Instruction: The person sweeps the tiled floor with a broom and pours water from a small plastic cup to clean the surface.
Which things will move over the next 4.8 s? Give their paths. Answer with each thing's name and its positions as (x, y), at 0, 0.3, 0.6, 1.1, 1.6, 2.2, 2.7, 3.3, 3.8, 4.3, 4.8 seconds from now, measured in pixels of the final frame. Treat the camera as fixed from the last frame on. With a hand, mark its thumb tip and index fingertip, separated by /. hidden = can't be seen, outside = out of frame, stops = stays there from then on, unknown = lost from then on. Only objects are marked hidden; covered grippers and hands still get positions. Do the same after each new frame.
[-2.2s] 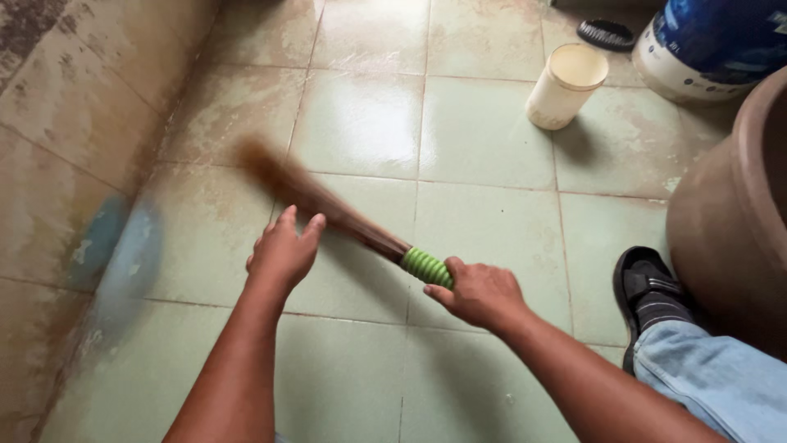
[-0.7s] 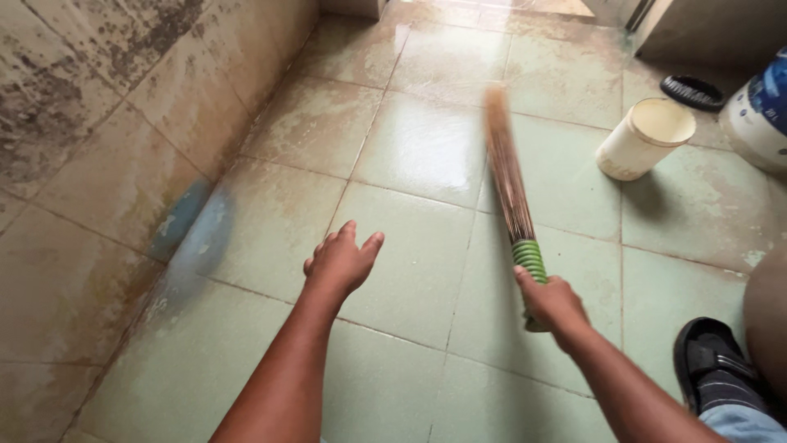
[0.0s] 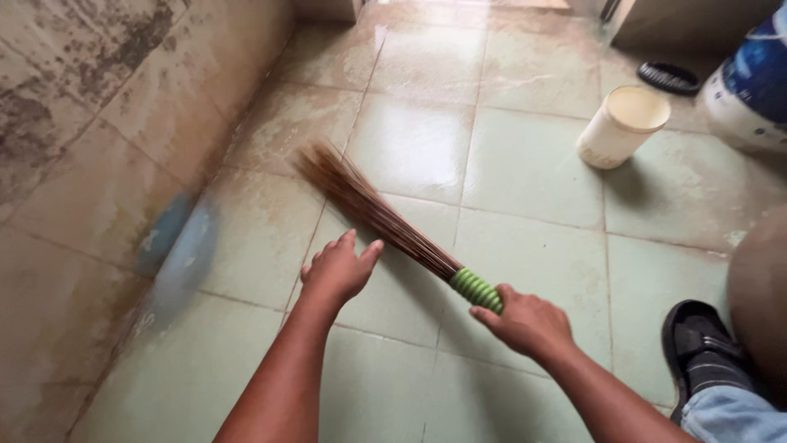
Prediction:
stick broom with green handle: (403, 237) (522, 207) (547, 209) (500, 199) (561, 169) (532, 173) (430, 200) (340, 220) (313, 230) (348, 227) (354, 212)
left hand: (378, 245)/(348, 231) (378, 246)/(349, 232) (378, 246)/(349, 232) (376, 247)/(347, 232) (376, 242)/(349, 235) (373, 244)/(346, 236) (373, 246)/(344, 233) (363, 240)/(352, 256) (326, 267)/(291, 247) (352, 254)/(318, 233) (344, 259)/(320, 225)
right hand: (472, 312)/(499, 299) (517, 264)/(525, 295) (539, 268)/(546, 296) (526, 267)/(548, 278) (545, 205)/(542, 228) (536, 216)/(536, 234) (466, 250)/(479, 274) (361, 266)/(365, 288) (442, 243)/(461, 222) (482, 270)/(479, 239) (490, 279)/(487, 252)

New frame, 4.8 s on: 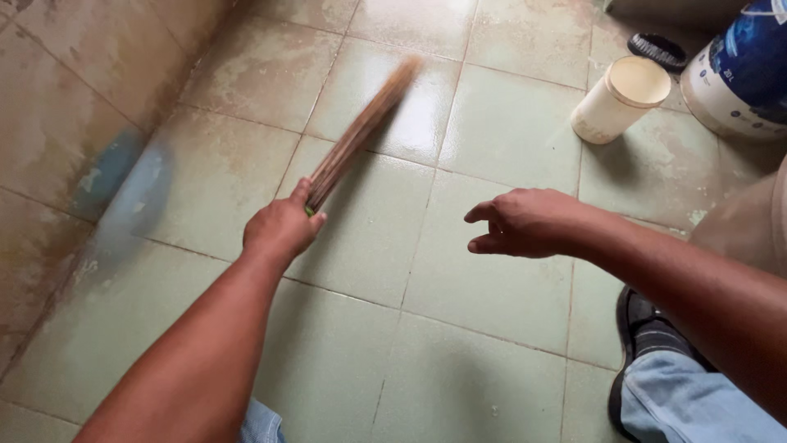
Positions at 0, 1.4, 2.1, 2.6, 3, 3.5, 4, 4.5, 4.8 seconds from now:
stick broom with green handle: (332, 169) (329, 177) (323, 180) (330, 185) (319, 175) (376, 196) (327, 177) (271, 182) (386, 237)
left hand: (318, 219)/(295, 180) (334, 222)/(307, 187) (319, 224)/(295, 193) (338, 225)/(312, 191) (328, 219)/(298, 189) (348, 245)/(340, 207) (316, 242)/(305, 201) (282, 223)/(250, 194) (339, 280)/(345, 233)
right hand: (471, 249)/(470, 220) (499, 222)/(505, 196) (500, 208)/(512, 185) (494, 210)/(505, 191) (494, 219)/(504, 198) (510, 207)/(523, 186) (517, 201)/(528, 181) (511, 199)/(523, 178) (508, 193)/(519, 171)

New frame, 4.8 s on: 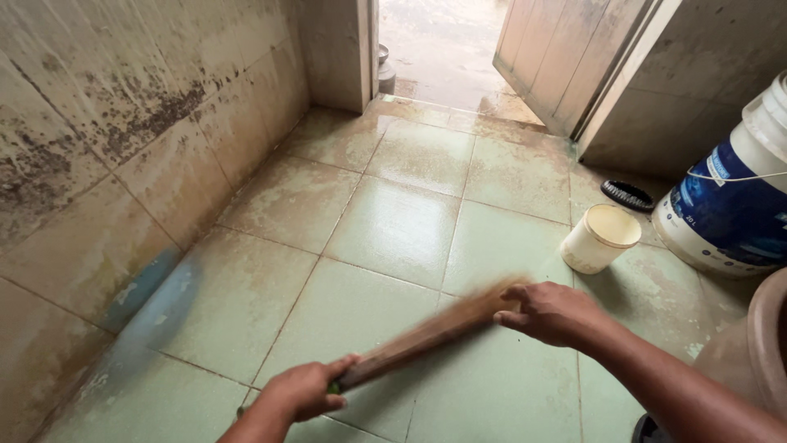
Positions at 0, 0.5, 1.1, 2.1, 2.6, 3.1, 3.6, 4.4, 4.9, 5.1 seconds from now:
stick broom with green handle: (387, 356) (301, 308) (284, 304) (321, 305) (307, 305) (317, 306) (296, 296) (430, 315) (453, 331) (454, 375)
left hand: (339, 402)/(348, 351) (306, 348)/(279, 315) (294, 340)/(264, 309) (329, 336)/(301, 308) (318, 337)/(286, 310) (320, 343)/(293, 310) (321, 328)/(278, 318) (372, 314)/(359, 302) (371, 321)/(361, 309) (375, 326)/(365, 312)
right hand: (499, 319)/(507, 298) (502, 325)/(512, 306) (500, 331)/(509, 309) (507, 343)/(514, 321) (507, 345)/(513, 322) (506, 345)/(512, 322) (504, 345)/(510, 322) (495, 384)/(508, 353) (533, 384)/(545, 362) (554, 411)/(553, 378)

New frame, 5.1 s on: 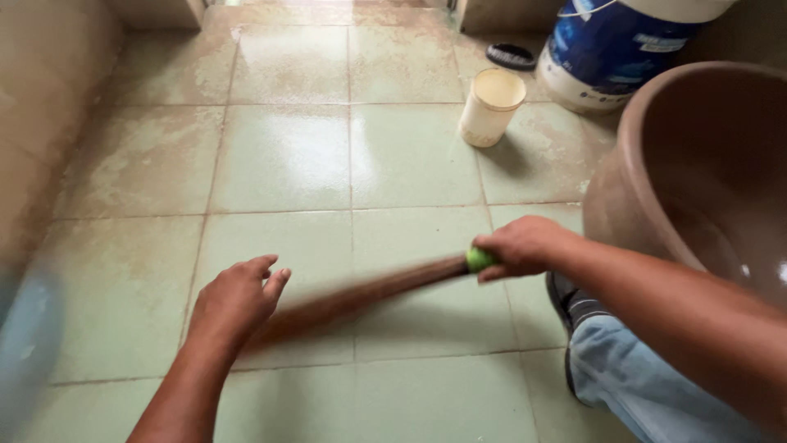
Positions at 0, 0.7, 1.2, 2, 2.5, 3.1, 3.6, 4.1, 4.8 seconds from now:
stick broom with green handle: (387, 287) (359, 284) (334, 320) (355, 220) (318, 256) (320, 280) (319, 334) (299, 341) (272, 298)
left hand: (286, 269)/(273, 257) (290, 278)/(279, 263) (292, 270)/(279, 256) (290, 264)/(280, 251) (290, 266)/(279, 254) (288, 270)/(279, 258) (281, 262)/(263, 236) (273, 249)/(252, 219) (276, 245)/(263, 222)
right hand: (483, 288)/(478, 258) (461, 283)/(468, 254) (446, 309)/(453, 275) (429, 270)/(434, 230) (403, 291)/(400, 251) (432, 277)/(419, 240) (441, 310)/(415, 275) (421, 328)/(399, 289) (339, 344)/(345, 290)

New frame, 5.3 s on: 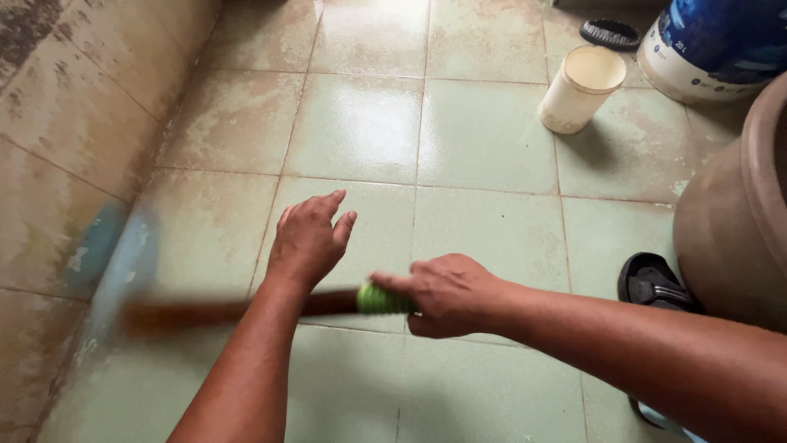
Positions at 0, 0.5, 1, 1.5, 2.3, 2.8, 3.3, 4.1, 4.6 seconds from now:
stick broom with green handle: (307, 304) (335, 230) (365, 200) (415, 176) (421, 180) (460, 151) (436, 154) (468, 149) (463, 148)
right hand: (419, 314)/(381, 278) (394, 283)/(399, 246) (420, 253)/(430, 223) (466, 228)/(479, 205) (498, 227)/(503, 192) (499, 213)/(521, 195) (471, 209)/(493, 191) (512, 211)/(538, 189) (510, 211)/(531, 187)

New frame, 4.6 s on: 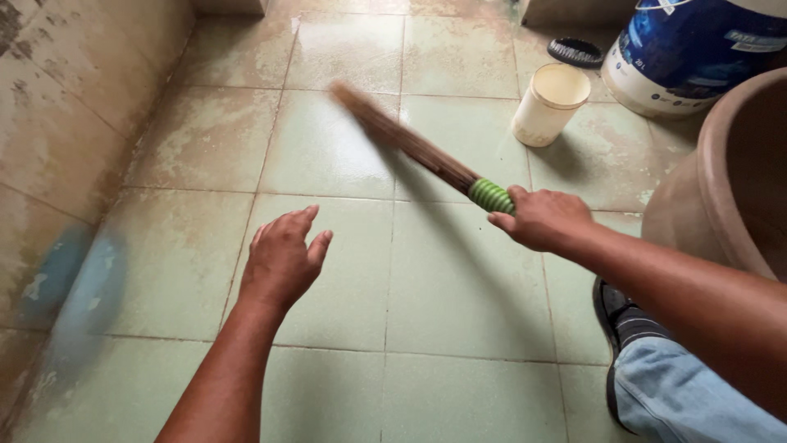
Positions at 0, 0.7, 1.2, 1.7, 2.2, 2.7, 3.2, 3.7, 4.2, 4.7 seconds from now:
stick broom with green handle: (439, 162) (353, 257) (322, 308) (468, 162) (482, 142) (504, 134) (610, 102) (534, 114) (520, 147) (528, 153)
left hand: (327, 233)/(312, 207) (326, 232)/(311, 205) (324, 230)/(310, 204) (330, 230)/(316, 204) (328, 234)/(317, 209) (329, 234)/(318, 212) (329, 237)/(316, 215) (340, 238)/(328, 216) (337, 240)/(326, 219) (331, 244)/(319, 221)
right hand: (486, 224)/(505, 199) (466, 277)/(460, 241) (437, 319)/(425, 280) (480, 206)/(499, 231) (498, 181)/(521, 186) (515, 179)/(532, 186) (614, 160)/(647, 148) (539, 159)/(547, 167) (523, 189)/(540, 191) (548, 199)/(571, 178)

